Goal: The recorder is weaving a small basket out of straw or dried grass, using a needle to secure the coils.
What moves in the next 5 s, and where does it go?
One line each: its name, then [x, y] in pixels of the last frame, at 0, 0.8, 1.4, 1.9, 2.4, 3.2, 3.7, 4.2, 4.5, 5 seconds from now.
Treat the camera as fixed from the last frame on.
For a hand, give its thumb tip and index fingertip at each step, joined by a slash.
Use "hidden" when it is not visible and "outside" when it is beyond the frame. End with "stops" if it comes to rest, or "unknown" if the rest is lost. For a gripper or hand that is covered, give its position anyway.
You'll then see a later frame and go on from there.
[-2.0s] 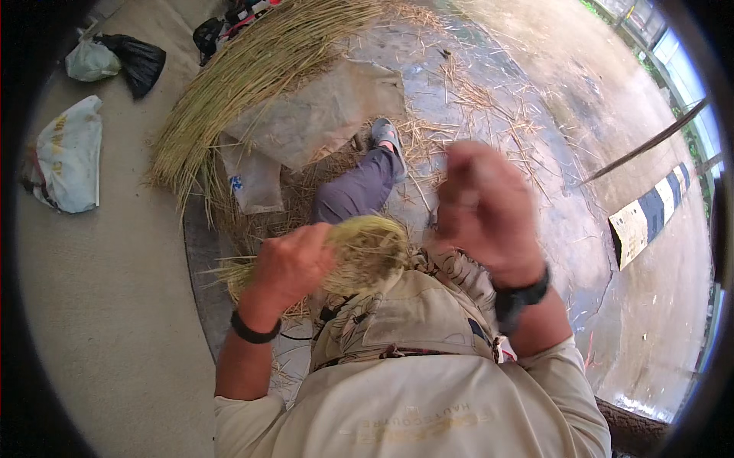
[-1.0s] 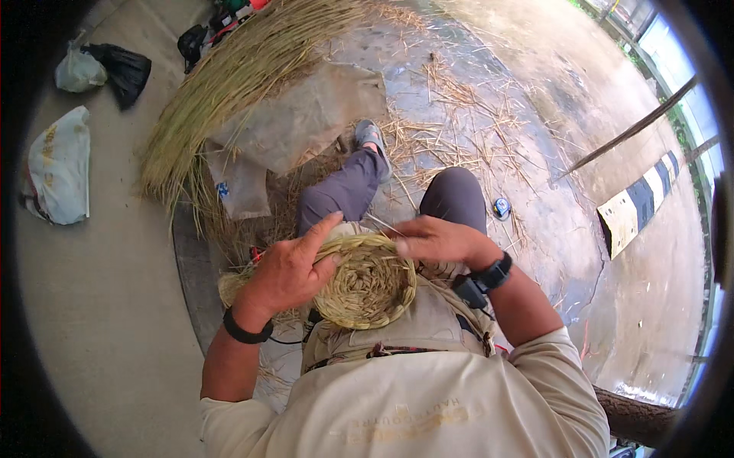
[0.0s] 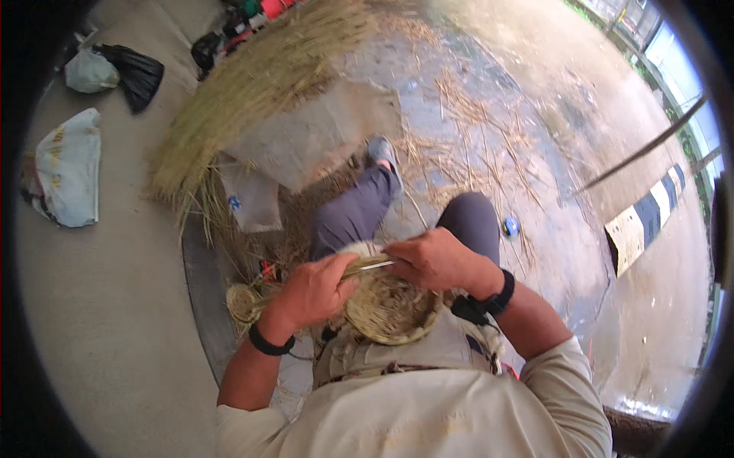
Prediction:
coiled straw basket: [392, 303] [446, 272] [448, 269] [448, 262] [446, 265] [441, 261] [441, 262] [438, 260] [433, 257] [394, 272]
small bunch of straw stalks: hidden hidden hidden hidden [336, 43] [322, 54] [300, 118] [294, 100] [124, 145] [106, 258]
left hand: [353, 281]/[355, 253] [287, 138]/[282, 122] [328, 65]/[316, 55] [328, 59]/[325, 57] [327, 49]/[328, 41] [323, 59]/[319, 51] [343, 116]/[346, 103] [284, 109]/[289, 89] [91, 119]/[82, 109] [94, 250]/[77, 230]
right hand: [395, 271]/[393, 255] [458, 245]/[458, 236] [472, 255]/[470, 236] [474, 254]/[472, 234] [469, 251]/[467, 234] [461, 241]/[459, 229] [461, 242]/[460, 229] [458, 237]/[457, 227] [451, 233]/[453, 226] [408, 247]/[409, 232]

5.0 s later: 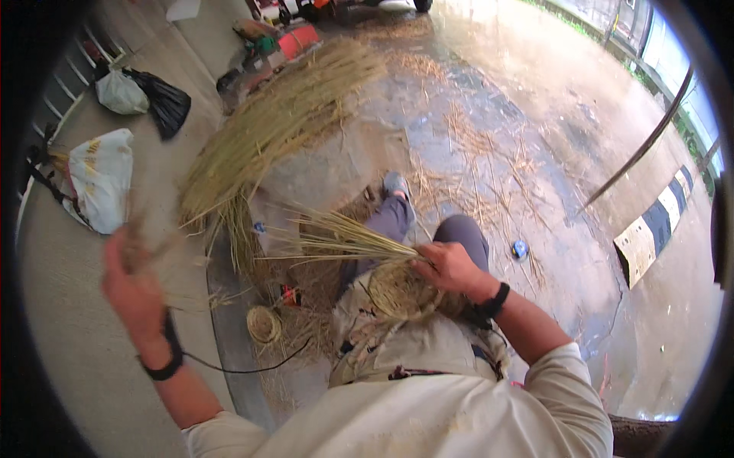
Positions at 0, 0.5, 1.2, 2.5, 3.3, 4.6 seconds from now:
coiled straw basket: [404, 289] [398, 294] [396, 297] [393, 279] [394, 284] [395, 295]
small bunch of straw stalks: [147, 254] [356, 285] [360, 272] [387, 299] [319, 325] [308, 323]
left hand: [136, 245]/[121, 225] [355, 299]/[349, 293] [361, 282]/[360, 284] [393, 302]/[380, 294] [395, 318]/[387, 307] [362, 304]/[363, 287]
right hand: [417, 265]/[417, 253] [402, 268]/[401, 262] [424, 307]/[422, 302] [400, 284]/[400, 251] [405, 315]/[408, 307] [436, 304]/[430, 300]

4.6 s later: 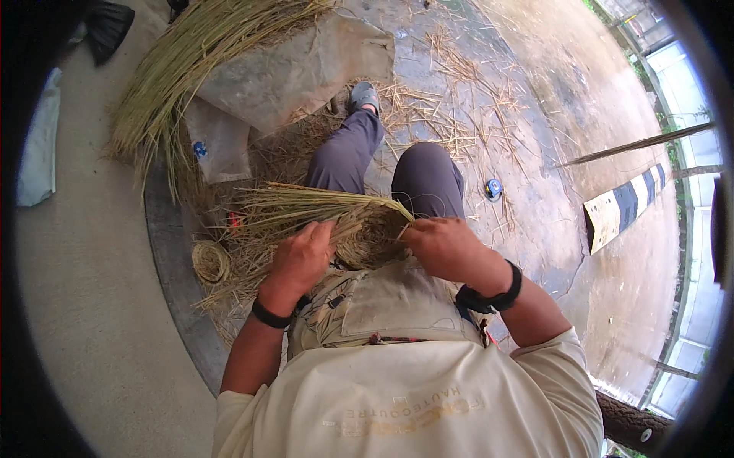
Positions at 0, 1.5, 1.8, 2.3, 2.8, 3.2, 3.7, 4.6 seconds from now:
coiled straw basket: [370, 235] [402, 271] [398, 268] [396, 268] [392, 268] [392, 266] [396, 270] [404, 275]
long metal needle with thread: hidden [395, 203] [377, 199] [365, 200] [362, 189] [362, 193] [363, 199] [372, 207]
small bunch of straw stalks: [264, 273] [369, 235] [361, 231] [354, 223] hidden hidden hidden hidden
left hand: [328, 244]/[329, 222] [365, 250]/[368, 222] [354, 248]/[356, 216] [354, 236]/[346, 209] [349, 224]/[329, 220] [350, 221]/[347, 208] [359, 225]/[347, 218] [370, 243]/[377, 189]
right hand: [421, 249]/[412, 244] [394, 215]/[395, 207] [387, 213]/[392, 207] [382, 212]/[390, 205] [378, 204]/[390, 202] [377, 200]/[390, 206] [376, 214]/[381, 216] [395, 226]/[390, 219]

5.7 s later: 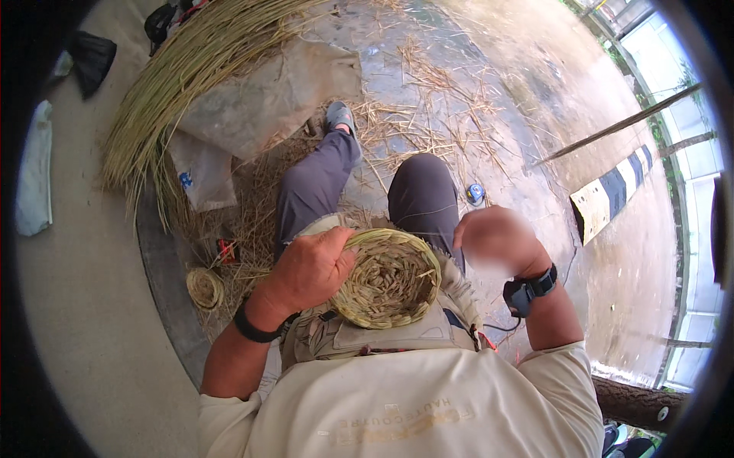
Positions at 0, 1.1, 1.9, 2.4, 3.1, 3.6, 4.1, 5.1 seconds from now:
coiled straw basket: [385, 278] [351, 251] [257, 218] [321, 230] [336, 236] [334, 232] [356, 285] [228, 265]
long metal needle with thread: hidden [428, 225] [533, 189] [345, 254] [322, 249] [320, 244] [328, 195] hidden
left hand: [353, 252]/[354, 237] [318, 229]/[311, 221] [223, 215]/[225, 205] [275, 222]/[272, 208] [292, 236]/[285, 219] [295, 232]/[288, 213] [338, 268]/[333, 250] [199, 261]/[192, 245]
right hand: [464, 233]/[454, 241] [462, 251]/[452, 225] [539, 210]/[533, 206] [384, 284]/[373, 270] [343, 273]/[345, 266] [342, 276]/[346, 269] [341, 231]/[353, 229] [571, 166]/[568, 166]

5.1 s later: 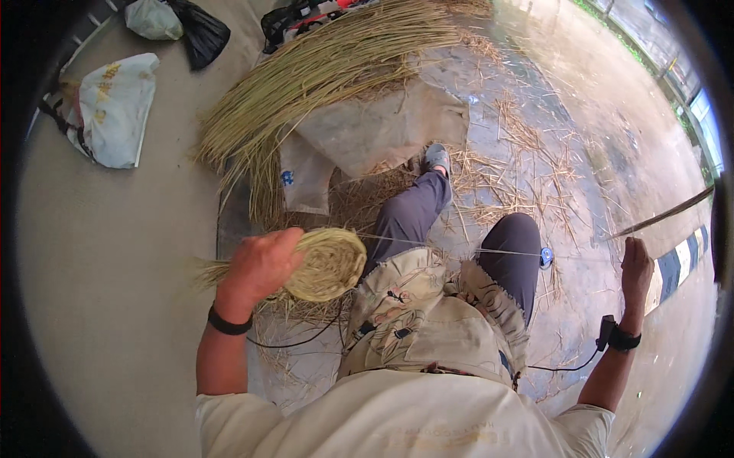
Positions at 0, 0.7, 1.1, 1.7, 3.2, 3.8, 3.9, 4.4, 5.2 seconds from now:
coiled straw basket: [323, 264] [427, 304] [436, 305] [432, 307] [413, 266] [428, 270] [431, 268] [420, 263] [458, 298]
long metal needle with thread: hidden hidden [496, 263] hidden [437, 269] [422, 278] [421, 277] [417, 274] [460, 240]
left hand: [296, 253]/[294, 237] [401, 283]/[409, 262] [423, 276]/[433, 254] [398, 284]/[405, 264] [381, 250]/[375, 238] [399, 260]/[393, 246] [401, 262]/[394, 248] [387, 256]/[379, 237] [434, 279]/[429, 277]
right hand: [632, 240]/[630, 240] [494, 273]/[476, 242] [502, 276]/[490, 289] [480, 251]/[467, 269] [457, 300]/[454, 285] [432, 296]/[434, 289] [430, 295]/[430, 289] [432, 302]/[434, 304] [460, 214]/[459, 225]

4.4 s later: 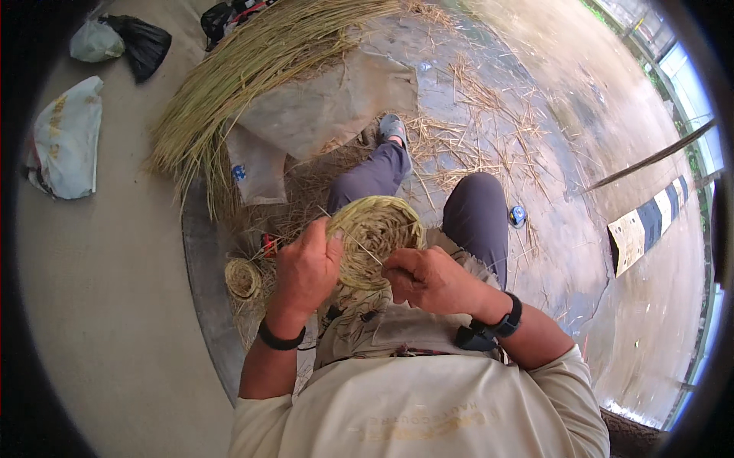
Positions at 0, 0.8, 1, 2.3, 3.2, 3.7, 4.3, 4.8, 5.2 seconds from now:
coiled straw basket: [374, 240] [418, 272] [406, 278] [382, 286] [388, 285] [394, 263] [368, 264] [353, 249] [367, 256]
long metal needle with thread: [370, 253] [410, 210] [405, 210] [366, 209] [450, 217] [327, 384] [468, 221] [402, 264] [368, 265]
left hand: [338, 238]/[327, 220] [390, 255]/[383, 254] [383, 259]/[379, 253] [351, 261]/[358, 229] [347, 268]/[350, 240] [352, 266]/[359, 237] [332, 246]/[326, 237] [316, 238]/[308, 225] [334, 247]/[327, 232]
right hand: [391, 280]/[394, 282] [406, 183]/[408, 194] [393, 215]/[384, 208] [388, 238]/[366, 218] [468, 191]/[456, 210] [327, 358]/[320, 342] [499, 221]/[484, 208] [430, 270]/[417, 253] [382, 277]/[381, 266]

